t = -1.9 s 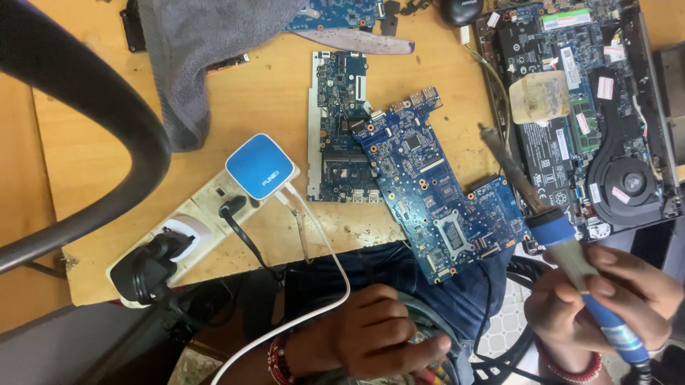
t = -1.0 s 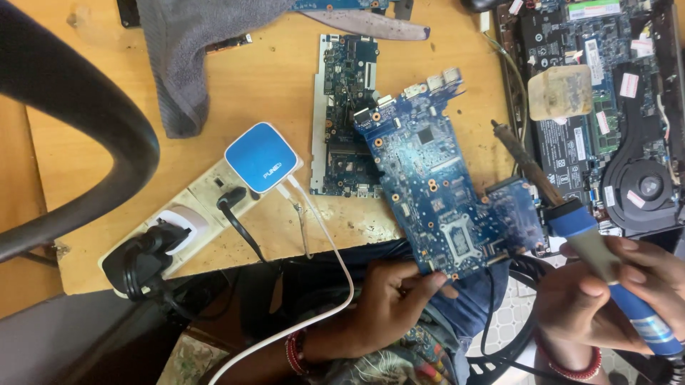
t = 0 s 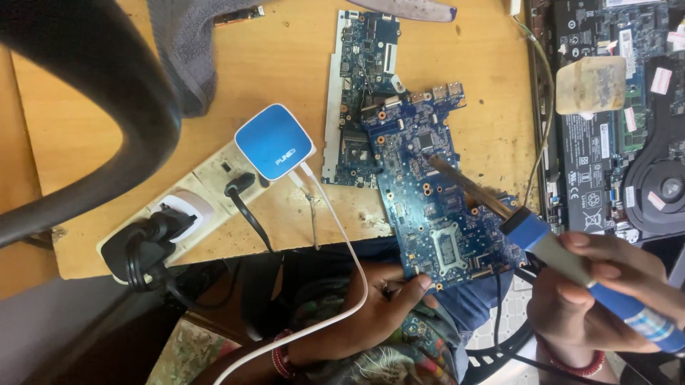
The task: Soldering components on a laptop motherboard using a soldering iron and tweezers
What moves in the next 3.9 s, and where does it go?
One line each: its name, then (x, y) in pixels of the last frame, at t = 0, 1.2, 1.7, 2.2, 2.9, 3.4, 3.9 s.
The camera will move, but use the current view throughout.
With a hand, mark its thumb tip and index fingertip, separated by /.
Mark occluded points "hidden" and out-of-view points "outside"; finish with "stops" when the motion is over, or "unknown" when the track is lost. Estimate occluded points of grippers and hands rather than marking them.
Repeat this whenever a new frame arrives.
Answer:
dark blue laptop motherboard with silver CPU bracket: (437, 190) (447, 194) (484, 265) (469, 261) stops
blue and grey soldering iron: (532, 235) (595, 244) (664, 257) (612, 273) (563, 287) (560, 288) (564, 284)
left hand: (429, 278)/(429, 301) (431, 284)/(432, 292) (425, 316)/(408, 331) (406, 300)/(386, 327) (403, 297)/(389, 325) (404, 297)/(390, 323) (405, 297)/(395, 322)
right hand: (579, 291)/(609, 279) (615, 303)/(632, 294) (655, 325)/(649, 318) (637, 337)/(653, 318) (628, 333)/(640, 322) (608, 339)/(637, 314) (630, 334)/(642, 322)

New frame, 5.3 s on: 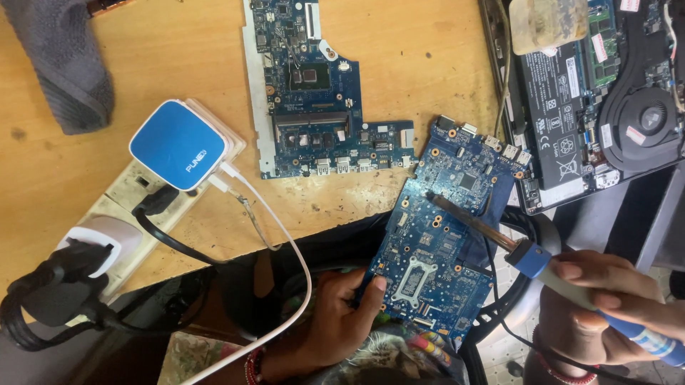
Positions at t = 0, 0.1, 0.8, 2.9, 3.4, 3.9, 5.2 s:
dark blue laptop motherboard with silver CPU bracket: (441, 233) (441, 233) (441, 232) (553, 205) (442, 137) (480, 132) (450, 134)
blue and grey soldering iron: (535, 262) (535, 262) (532, 263) hidden (590, 204) (615, 240) (668, 209)
left hand: (381, 279)/(375, 307) (382, 280)/(377, 307) (381, 278)/(375, 306) (457, 361)/(425, 349) (437, 276)/(397, 324) (531, 339)/(497, 314) (361, 117)/(366, 91)

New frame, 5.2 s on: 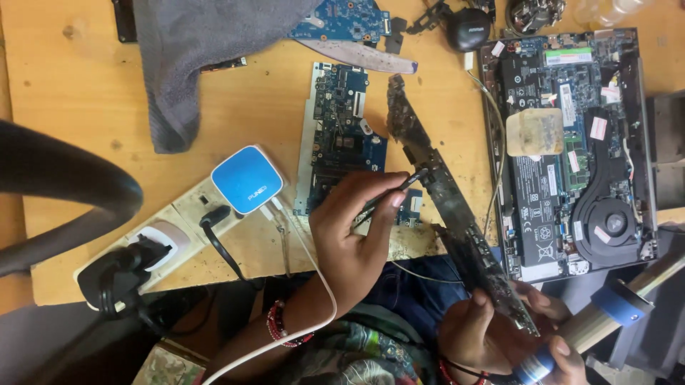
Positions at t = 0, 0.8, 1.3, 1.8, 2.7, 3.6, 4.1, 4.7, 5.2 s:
dark blue laptop motherboard with silver CPU bracket: (455, 212) (472, 209) (475, 248) (488, 263) (485, 272) (502, 265) (536, 274) (545, 276) (550, 263)
blue and grey soldering iron: (619, 304) (643, 313) (673, 323) (666, 318) (667, 299) (661, 258) (640, 270) (615, 285) (601, 265)
black tweezers: (383, 197) (415, 216) (436, 230) (420, 232) hidden hidden hidden hidden hidden
left hand: (398, 194)/(404, 178) (421, 204)/(427, 202) (451, 237)/(452, 179) (452, 246)/(470, 220) (449, 252)/(449, 248) (477, 227)/(474, 233) (477, 226)/(484, 223) (471, 234)/(491, 212) (478, 229)/(492, 208)
right hand: (558, 344)/(539, 306) (563, 313)/(529, 310) (550, 326)/(603, 355) (563, 340)/(605, 349) (626, 349)/(584, 312) (648, 325)/(630, 308) (609, 363)/(618, 343) outside outside

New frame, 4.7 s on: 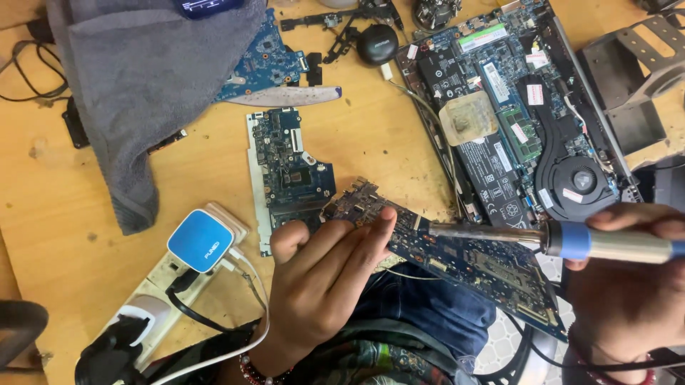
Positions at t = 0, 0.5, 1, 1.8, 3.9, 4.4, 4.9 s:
dark blue laptop motherboard with silver CPU bracket: (455, 257) (458, 243) (453, 237) (459, 241) (443, 240) (437, 244) (456, 235)
blue and grey soldering iron: (573, 241) (546, 225) (547, 230) (552, 227) hidden hidden (566, 220)
black tweezers: hidden hidden hidden hidden (369, 233) (379, 237) (389, 241)
left hand: (387, 234)/(390, 210) (392, 227)/(395, 206) (393, 229)/(396, 204) (395, 222)/(399, 199) (415, 237)/(393, 243) (408, 246)/(388, 257) (433, 241)/(409, 253)
right hand: (674, 250)/(653, 236) (652, 226)/(627, 207) (652, 226)/(626, 212) (647, 214)/(625, 207) unknown

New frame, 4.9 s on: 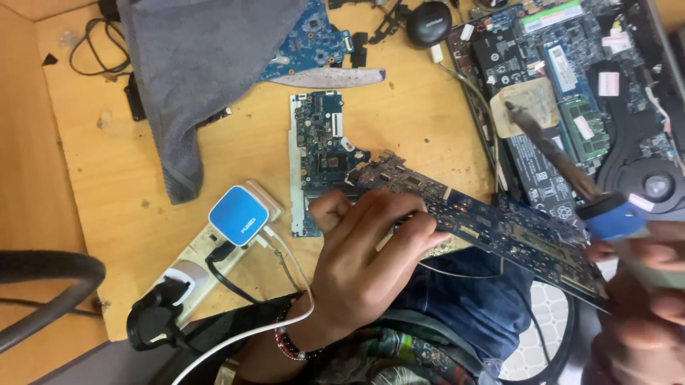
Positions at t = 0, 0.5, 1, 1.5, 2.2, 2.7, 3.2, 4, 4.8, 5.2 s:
dark blue laptop motherboard with silver CPU bracket: (482, 225) (495, 218) (501, 211) (498, 212) (500, 212) (489, 215) (489, 192) (480, 189) stops
blue and grey soldering iron: (614, 220) (611, 209) (631, 189) (626, 192) (621, 198) (612, 219) (620, 214) (595, 240) (596, 255) (597, 247)
black tweezers: (402, 221) (420, 215) (406, 189) (393, 190) (392, 188) hidden hidden hidden hidden hidden
left hand: (450, 225)/(423, 235) (453, 221)/(425, 227) (434, 195)/(419, 211) (439, 196)/(420, 184) (436, 195)/(417, 184) (424, 180)/(415, 191) (409, 192)/(412, 202) (418, 201)/(416, 207) (426, 212)/(418, 210) (423, 206)/(414, 206)
right hand: (622, 279)/(626, 260) (569, 269)/(592, 243) (581, 268)/(645, 249) (576, 267)/(639, 253) (572, 273)/(631, 232) (574, 329)/(637, 253) (658, 268)/(655, 241) (607, 229)/(619, 236) (618, 244)/(620, 276) (596, 244)/(624, 267)

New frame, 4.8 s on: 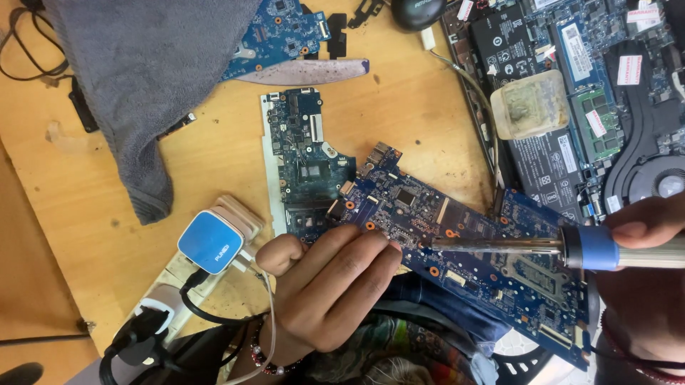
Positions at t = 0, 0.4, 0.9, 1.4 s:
blue and grey soldering iron: (593, 248) (595, 238) (594, 232) (597, 211)
left hand: (403, 265)/(396, 258) (398, 263)/(391, 255) (396, 263)/(388, 256) (384, 248)/(385, 258)
right hand: (617, 240)/(615, 268) (594, 237)/(620, 258) (607, 216)/(619, 254) (611, 200)/(579, 215)

